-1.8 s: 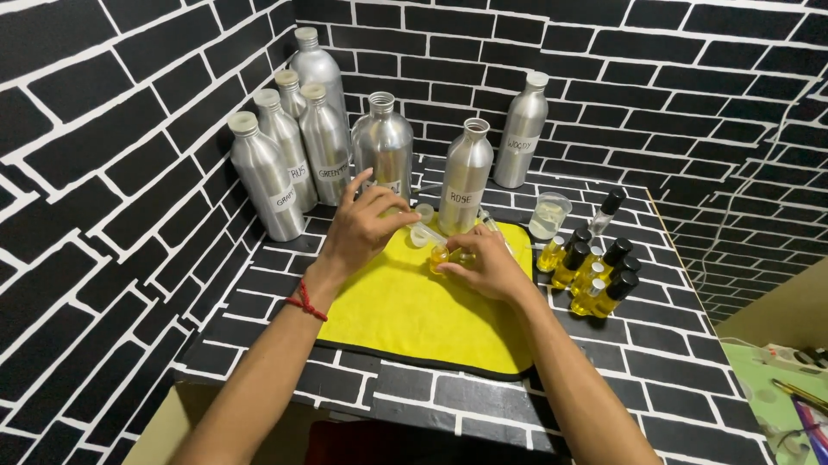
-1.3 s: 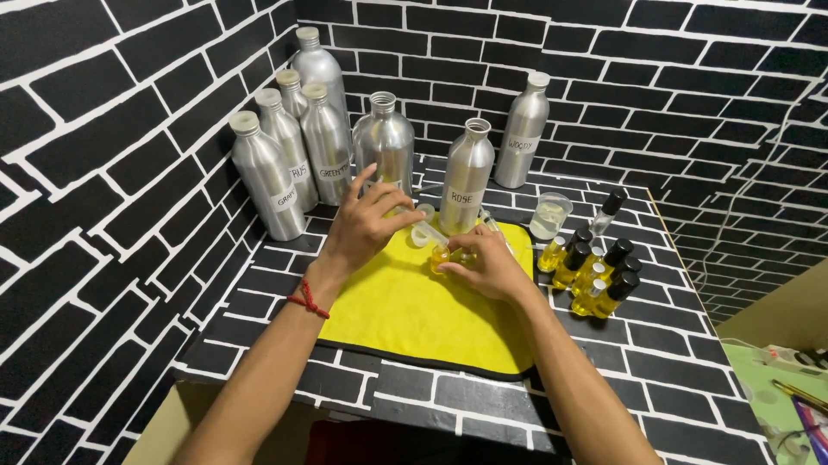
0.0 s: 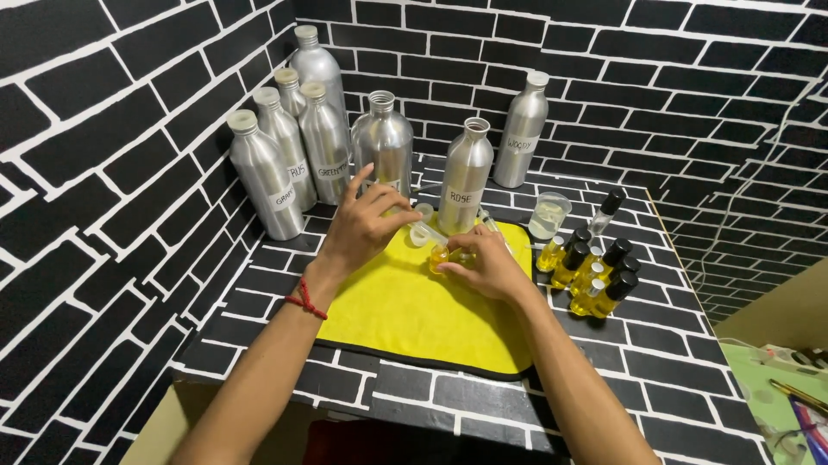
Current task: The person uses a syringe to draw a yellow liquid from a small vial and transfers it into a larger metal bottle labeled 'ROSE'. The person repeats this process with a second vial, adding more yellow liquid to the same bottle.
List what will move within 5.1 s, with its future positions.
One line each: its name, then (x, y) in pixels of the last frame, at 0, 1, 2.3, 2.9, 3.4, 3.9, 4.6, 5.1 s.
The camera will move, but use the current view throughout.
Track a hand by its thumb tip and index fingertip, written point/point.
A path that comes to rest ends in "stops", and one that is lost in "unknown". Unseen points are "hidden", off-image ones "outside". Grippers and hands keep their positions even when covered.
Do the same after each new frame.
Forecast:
clear plastic measuring cylinder: (418, 223) (393, 228) (392, 225) (376, 207) (373, 207) (339, 191) (347, 195) (351, 196)
large clear syringe with tube: (493, 229) (493, 229) (508, 209) (505, 194) (504, 197) (493, 207) (480, 219) (483, 221)
left hand: (413, 218)/(419, 216) (406, 230)/(400, 203) (409, 226)/(400, 209) (386, 211)/(395, 213) (382, 210)/(395, 205) (351, 192)/(359, 199) (357, 194)/(365, 202) (360, 194)/(368, 203)
right hand: (441, 267)/(447, 253) (444, 265)/(445, 241) (511, 229)/(514, 204) (514, 215)/(510, 186) (513, 218)/(505, 189) (502, 225)/(491, 198) (497, 231)/(471, 212) (484, 235)/(477, 208)

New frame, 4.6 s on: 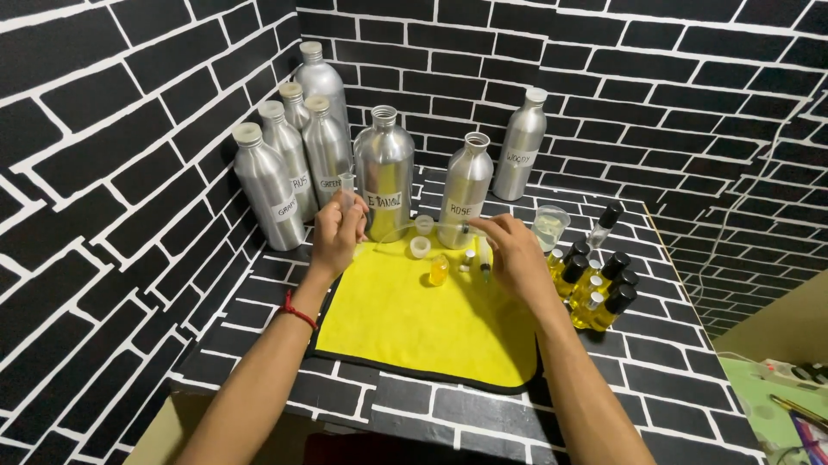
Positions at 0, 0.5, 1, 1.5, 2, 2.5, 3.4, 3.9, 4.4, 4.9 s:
clear plastic measuring cylinder: (348, 207) (352, 208) (359, 210) (363, 221) (372, 225) (370, 225) (372, 228) stops
large clear syringe with tube: (479, 231) (481, 234) (480, 227) (490, 218) (484, 213) (472, 215) (470, 217) (479, 221) (483, 210) (481, 213)
left hand: (358, 206)/(365, 214) (360, 206)/(369, 215) (367, 209)/(376, 215) (374, 212)/(381, 216) (387, 218)/(389, 221) (386, 219)/(382, 217) (388, 228)/(388, 221) (389, 227)/(388, 219) stops
right hand: (495, 244)/(470, 225) (482, 248)/(476, 221) (487, 229)/(491, 206) (500, 220)/(504, 200) (503, 218)/(515, 194) (501, 222)/(501, 206) (503, 223)/(500, 213) (514, 215)/(508, 208) stops

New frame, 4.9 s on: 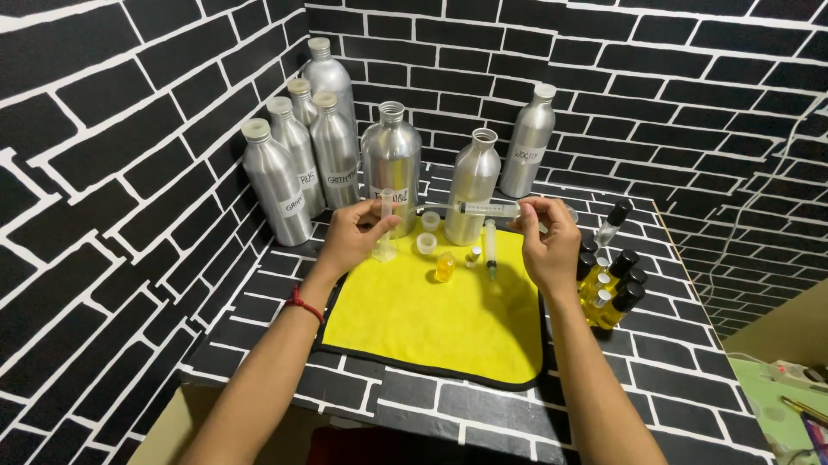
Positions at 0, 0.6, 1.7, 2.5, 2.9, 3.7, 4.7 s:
large clear syringe with tube: (490, 209) (495, 209) (495, 210) (496, 211) (495, 212) (495, 208) (520, 165)
right hand: (526, 207)/(520, 202) (528, 208)/(524, 197) (531, 209)/(521, 196) (532, 211)/(523, 196) (529, 215)/(520, 198) (530, 210)/(523, 196) (536, 191)/(534, 183)

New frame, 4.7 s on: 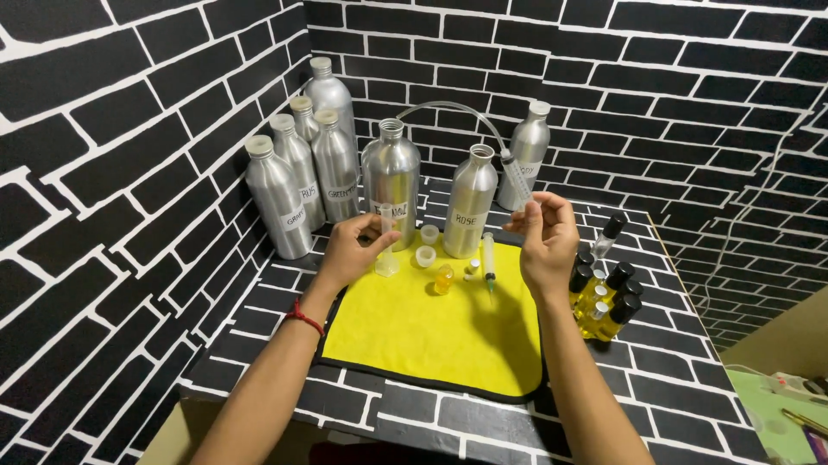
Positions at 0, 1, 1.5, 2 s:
large clear syringe with tube: (517, 178) (438, 157) stops
right hand: (534, 204)/(531, 196) (456, 178)/(457, 161) (451, 179)/(451, 173) (461, 184)/(455, 179)

